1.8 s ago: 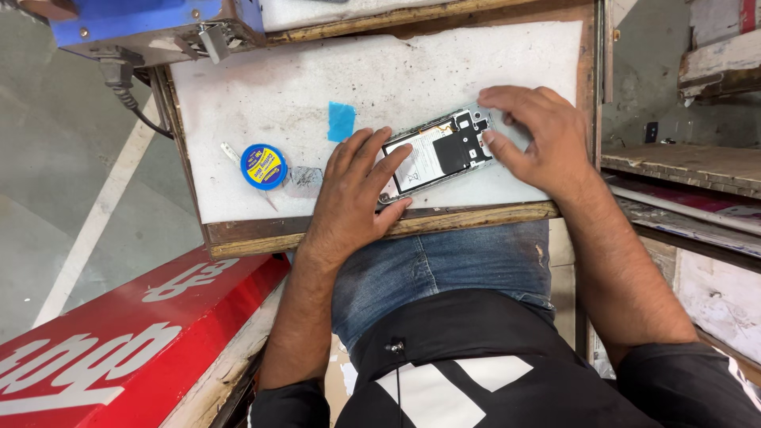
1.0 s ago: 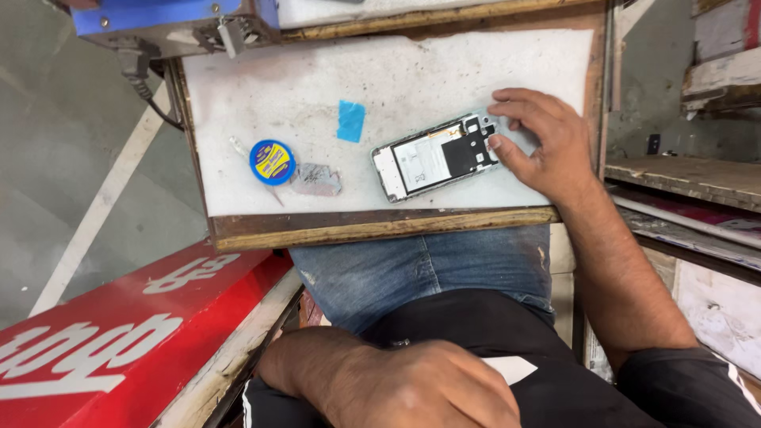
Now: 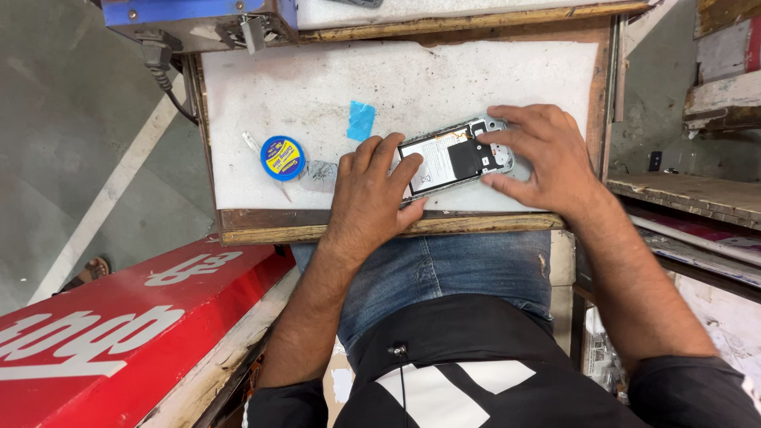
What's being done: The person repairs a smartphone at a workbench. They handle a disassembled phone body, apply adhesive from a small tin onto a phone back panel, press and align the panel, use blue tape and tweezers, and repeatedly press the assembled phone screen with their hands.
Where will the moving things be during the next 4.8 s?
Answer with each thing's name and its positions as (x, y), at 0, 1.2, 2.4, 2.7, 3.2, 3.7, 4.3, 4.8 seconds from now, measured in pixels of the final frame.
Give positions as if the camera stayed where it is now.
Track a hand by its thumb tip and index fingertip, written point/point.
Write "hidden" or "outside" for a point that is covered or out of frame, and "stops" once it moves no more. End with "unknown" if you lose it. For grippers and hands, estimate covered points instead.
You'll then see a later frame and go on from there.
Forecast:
disassembled phone body: (447, 158) (423, 138) (443, 88) (442, 109) (450, 122) (449, 124) outside outside
left hand: (421, 205)/(414, 161) (375, 148)/(387, 148) (398, 112)/(393, 85) (401, 130)/(395, 107) (410, 148)/(397, 123) (402, 144)/(393, 120) (350, 19)/(337, 7) (379, 39)/(313, 8)
right hand: (484, 180)/(485, 142) (479, 118)/(472, 76) (533, 85)/(513, 49) (507, 95)/(488, 74) (512, 87)/(497, 67) (506, 77)/(491, 69) (501, 99)/(490, 77) (508, 101)/(498, 77)

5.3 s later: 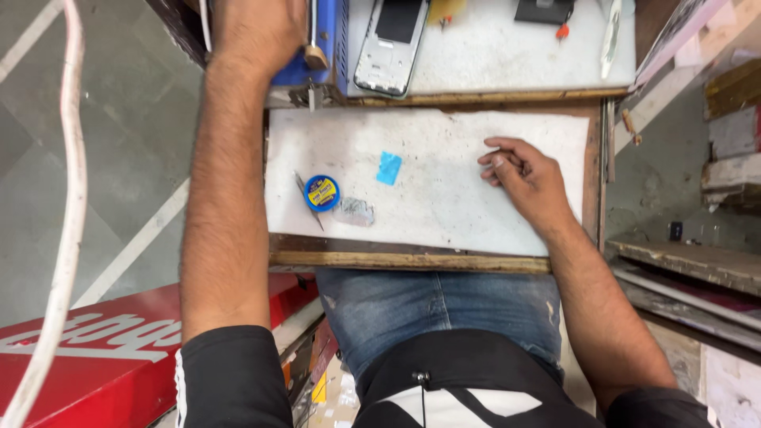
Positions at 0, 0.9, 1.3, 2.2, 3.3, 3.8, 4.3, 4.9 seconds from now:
left hand: outside/(289, 2) outside outside outside outside (286, 3)/outside (293, 9)/outside (285, 14)/outside
right hand: (496, 159)/(488, 143) (468, 159)/(462, 146) (466, 167)/(460, 154) (458, 161)/(453, 151) (450, 161)/(447, 150) (454, 168)/(450, 158) (460, 174)/(456, 165) (456, 176)/(452, 166)

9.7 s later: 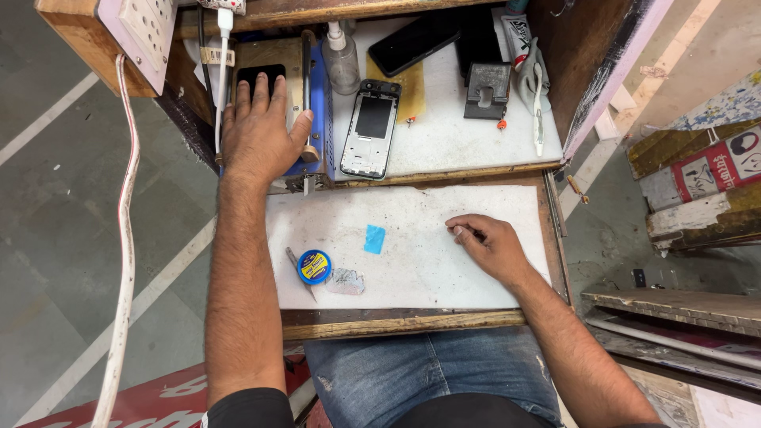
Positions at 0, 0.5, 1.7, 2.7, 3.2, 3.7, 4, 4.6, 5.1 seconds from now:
cracked black phone screen: (259, 103) (260, 111) (434, 251) (462, 262) stops
round blue spool with yellow label: (313, 266) (313, 266) (313, 266) (314, 265) (401, 332) (395, 313) (420, 323) (405, 316) (406, 317)
left hand: (308, 115)/(280, 81) (311, 125)/(280, 90) (384, 287)/(406, 261) (335, 272)/(306, 247) (400, 333)/(400, 307) (408, 322)/(388, 277) (428, 331)/(424, 302) (415, 324)/(397, 281) (411, 319)/(409, 278)
right hand: (457, 233)/(450, 227) (457, 236)/(452, 228) (449, 247)/(441, 226) (445, 258)/(436, 250) (394, 350)/(376, 284) (463, 281)/(450, 290) (431, 303)/(416, 294) (479, 276)/(471, 290) (416, 319)/(418, 306)

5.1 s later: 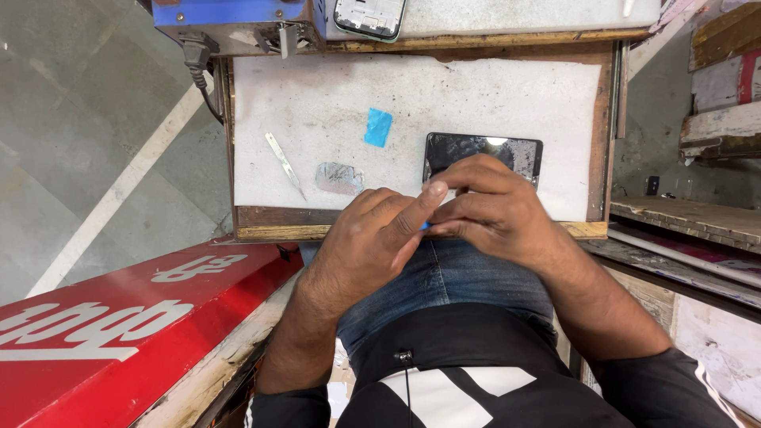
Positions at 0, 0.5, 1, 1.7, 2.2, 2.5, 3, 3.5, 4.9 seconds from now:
round blue spool with yellow label: (415, 224) (408, 219) (420, 217) (390, 203) (354, 169) (370, 160) (380, 148) (388, 138) (387, 165)
left hand: (425, 230)/(436, 183) (413, 227)/(417, 174) (404, 227)/(404, 207) (387, 201)/(381, 188) (356, 161)/(363, 149) (402, 161)/(387, 154) (404, 155)/(414, 126) (406, 147)/(413, 120) (429, 180)/(412, 134)
right hand: (432, 231)/(436, 217) (532, 164)/(528, 178) (450, 217)/(446, 201) (617, 174)/(592, 185) (492, 138)/(497, 154) (528, 87)/(512, 119) (452, 114)/(456, 108) (451, 106)/(458, 102) (481, 70)/(495, 93)

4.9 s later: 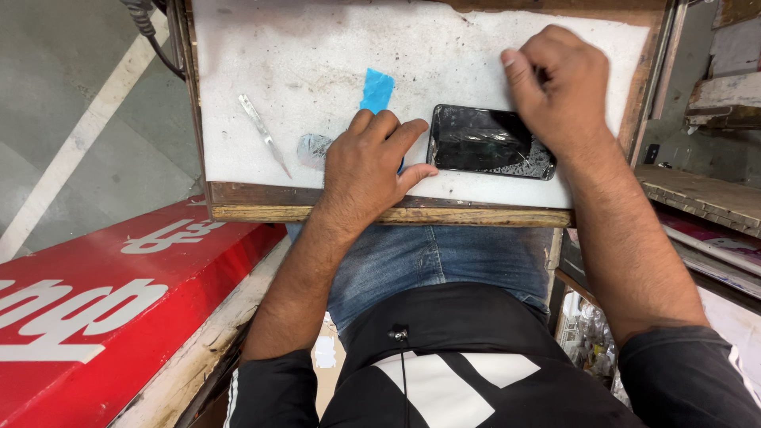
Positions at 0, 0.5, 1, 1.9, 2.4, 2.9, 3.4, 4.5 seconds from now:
round blue spool with yellow label: (390, 160) (367, 186) (384, 199) (419, 226) (375, 181) (381, 176) (381, 176) (389, 175)
small blue plastic film: (377, 92) (377, 92) (377, 92) (377, 92) (377, 92) (387, 97) (426, 104) (440, 107)
left hand: (437, 181)/(421, 126) (398, 175)/(386, 169) (393, 204)/(409, 178) (431, 242)/(435, 198) (377, 155)/(380, 142) (403, 116)/(395, 102) (436, 109)/(438, 99) (418, 199)/(417, 154)
right hand: (508, 50)/(521, 78) (684, 65)/(647, 53) outside/(749, 150) (582, 208)/(563, 221) (444, 200)/(446, 188) (454, 206)/(460, 177) (465, 187)/(489, 130) (477, 195)/(498, 175)

